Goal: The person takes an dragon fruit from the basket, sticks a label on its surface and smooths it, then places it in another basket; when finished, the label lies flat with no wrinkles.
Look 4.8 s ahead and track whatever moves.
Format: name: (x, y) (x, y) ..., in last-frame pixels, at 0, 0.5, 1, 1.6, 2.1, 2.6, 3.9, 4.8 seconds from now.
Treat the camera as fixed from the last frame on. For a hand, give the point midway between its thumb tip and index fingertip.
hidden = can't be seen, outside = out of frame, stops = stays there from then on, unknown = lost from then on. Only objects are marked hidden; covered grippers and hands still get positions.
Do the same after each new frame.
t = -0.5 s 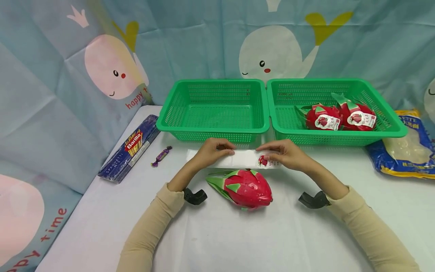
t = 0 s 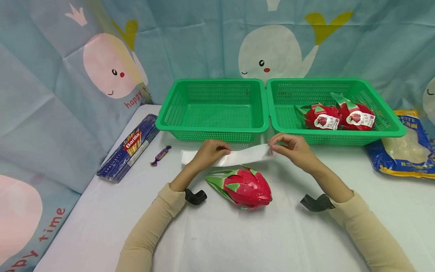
white fruit label sticker: (273, 149) (269, 154) (255, 157) (257, 186) (258, 186) (255, 184) (254, 177) (254, 179)
left hand: (227, 152) (236, 149) (240, 155) (241, 190) (247, 187) (246, 190) (241, 185) (241, 186)
right hand: (267, 149) (260, 146) (258, 152) (260, 178) (259, 177) (263, 187) (258, 187) (259, 192)

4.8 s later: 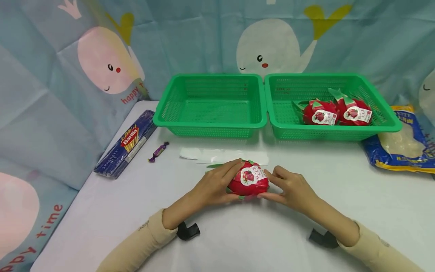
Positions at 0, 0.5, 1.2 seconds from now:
white fruit label sticker: (252, 175) (243, 178) (260, 186)
left hand: (240, 182) (224, 168) (191, 127)
right hand: (257, 188) (230, 174) (231, 178)

